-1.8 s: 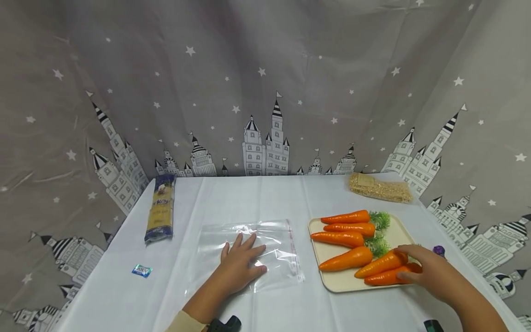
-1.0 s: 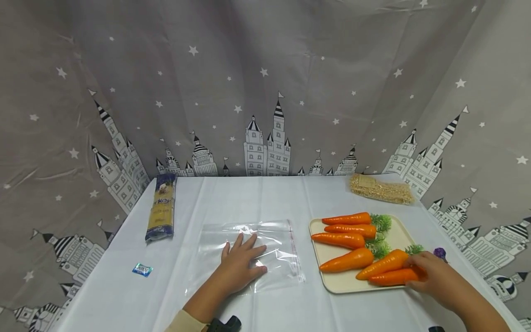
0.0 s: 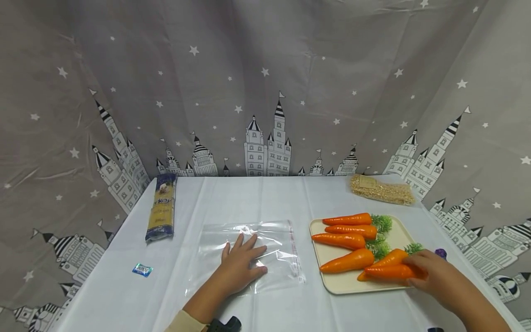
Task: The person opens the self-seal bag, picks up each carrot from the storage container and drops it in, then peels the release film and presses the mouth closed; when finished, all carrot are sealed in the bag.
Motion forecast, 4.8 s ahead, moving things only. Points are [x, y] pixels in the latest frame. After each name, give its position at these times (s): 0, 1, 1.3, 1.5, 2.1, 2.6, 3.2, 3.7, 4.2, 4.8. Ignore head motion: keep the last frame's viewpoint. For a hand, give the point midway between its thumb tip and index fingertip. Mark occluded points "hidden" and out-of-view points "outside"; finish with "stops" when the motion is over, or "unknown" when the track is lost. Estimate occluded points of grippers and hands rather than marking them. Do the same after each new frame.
orange carrot with green leaves: [396, 272] [351, 247] [338, 246] [329, 246] [316, 247] [301, 250] [286, 255] [278, 259] stops
right hand: [390, 272] [348, 248] [336, 245] [328, 246] [311, 246] [297, 251] [282, 255] [275, 259] [283, 254] [288, 255]

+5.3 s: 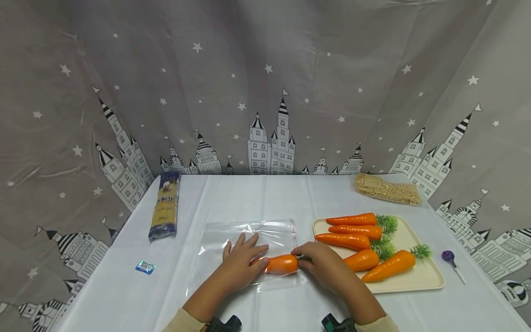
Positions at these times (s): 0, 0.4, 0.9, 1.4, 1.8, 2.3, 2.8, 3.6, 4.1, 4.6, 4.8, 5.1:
lighter orange carrot with green leaves: [392, 265] [392, 265] [392, 265] [392, 265] [392, 265] [392, 265] [392, 265] [387, 273] [389, 274] [383, 268] [374, 265] [358, 257]
right hand: [284, 258] [276, 262] [277, 261] [293, 254] [319, 254] [356, 252] [380, 254] [384, 266] [384, 268] [378, 263] [372, 259] [355, 254]

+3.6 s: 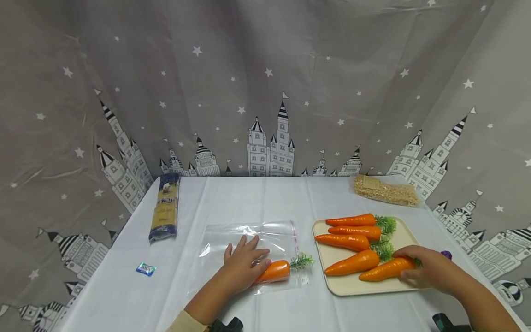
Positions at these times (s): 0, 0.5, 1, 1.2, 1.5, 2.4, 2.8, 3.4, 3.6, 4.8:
lighter orange carrot with green leaves: [390, 269] [391, 270] [386, 264] [377, 262] [360, 256] [325, 243] [310, 245] [294, 247] [291, 247] [284, 250]
right hand: [384, 266] [384, 268] [378, 263] [372, 260] [355, 254] [321, 240] [305, 244] [291, 244] [288, 244] [288, 249]

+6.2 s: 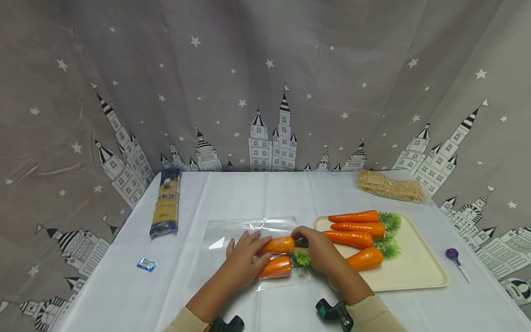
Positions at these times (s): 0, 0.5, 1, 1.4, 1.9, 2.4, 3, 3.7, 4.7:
clear self-seal plastic bag: [251, 254] [251, 254] [250, 255] [251, 254] [252, 254] [252, 255] [254, 255] [273, 253] [282, 231]
orange carrot with green leaves: [273, 267] [273, 267] [273, 267] [273, 267] [278, 265] [272, 265] [273, 265] [282, 258] [298, 241]
lighter orange carrot with green leaves: [276, 245] [276, 245] [277, 246] [277, 246] [277, 244] [273, 246] [273, 246] [274, 242] [283, 236]
right hand: [280, 245] [282, 244] [298, 233] [285, 282] [274, 276] [276, 278] [278, 278] [305, 239] [308, 202]

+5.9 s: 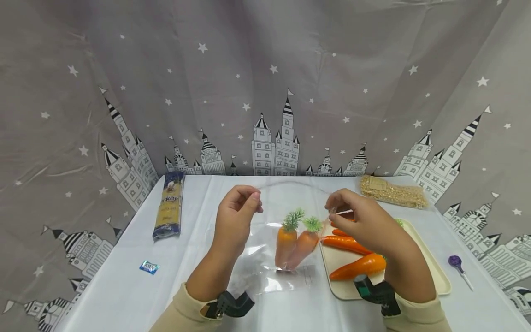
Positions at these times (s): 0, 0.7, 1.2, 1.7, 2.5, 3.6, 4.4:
clear self-seal plastic bag: [285, 237] [288, 240] [287, 246] stops
orange carrot with green leaves: [303, 248] [294, 261] [291, 265] [291, 266] [292, 266] [296, 263] [300, 261]
lighter orange carrot with green leaves: [285, 245] [286, 249] [284, 256] [285, 256] [286, 258] [287, 256] [288, 253]
left hand: [250, 195] [259, 202] [269, 207] [268, 211] stops
right hand: [316, 214] [280, 216] [265, 208] [267, 207] [272, 210] [275, 206] [285, 201]

